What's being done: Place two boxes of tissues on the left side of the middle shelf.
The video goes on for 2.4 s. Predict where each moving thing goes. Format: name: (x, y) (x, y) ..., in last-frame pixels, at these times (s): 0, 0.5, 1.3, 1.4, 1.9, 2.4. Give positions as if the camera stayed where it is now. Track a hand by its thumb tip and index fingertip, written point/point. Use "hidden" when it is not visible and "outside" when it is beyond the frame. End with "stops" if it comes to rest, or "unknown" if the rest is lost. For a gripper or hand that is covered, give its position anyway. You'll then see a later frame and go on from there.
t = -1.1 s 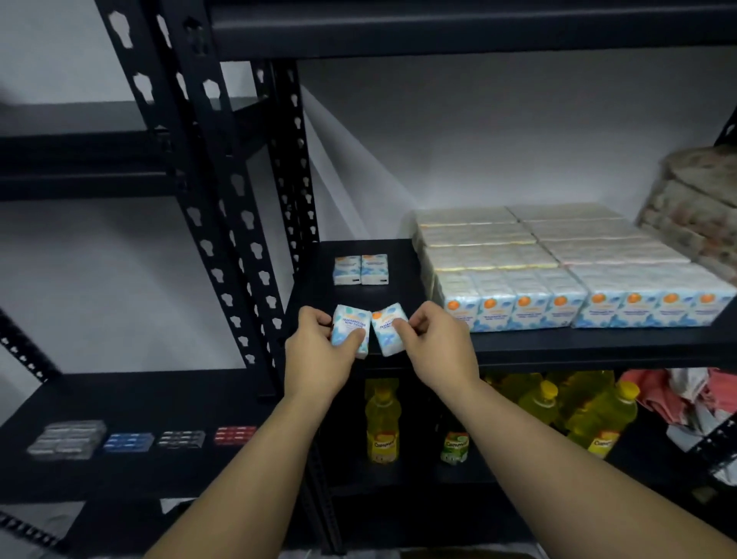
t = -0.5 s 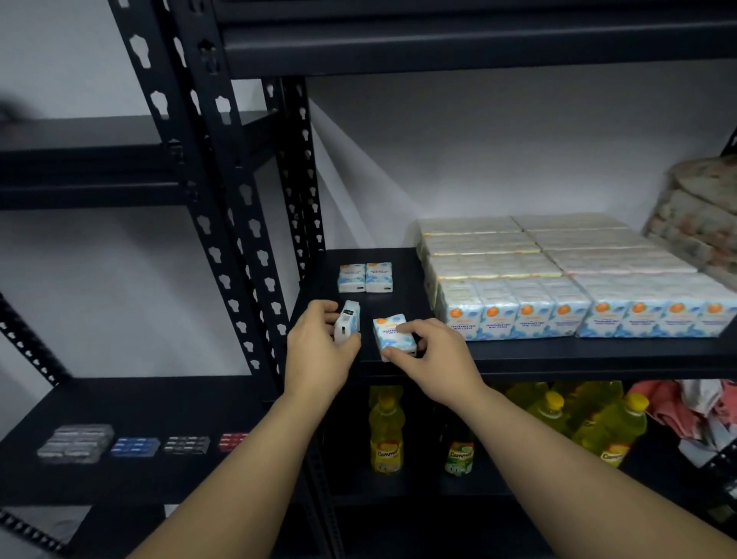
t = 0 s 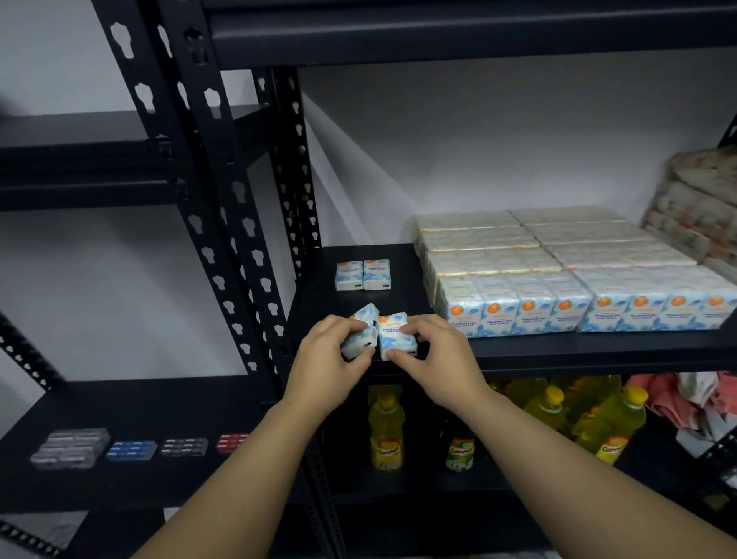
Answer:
small blue and white tissue pack: (362, 330) (357, 334) (350, 303) (349, 301) stops
small blue and white tissue pack: (396, 335) (393, 333) (379, 303) (378, 301) (377, 296) (377, 295)
left hand: (371, 349)/(366, 326) (362, 351)/(357, 336) (350, 314)/(346, 303) (349, 312)/(345, 301) (350, 309)/(345, 297) (352, 309)/(342, 289)
right hand: (390, 353)/(402, 329) (388, 350)/(395, 326) (378, 314)/(386, 299) (379, 311)/(386, 296) (377, 306)/(384, 291) (379, 307)/(389, 284)

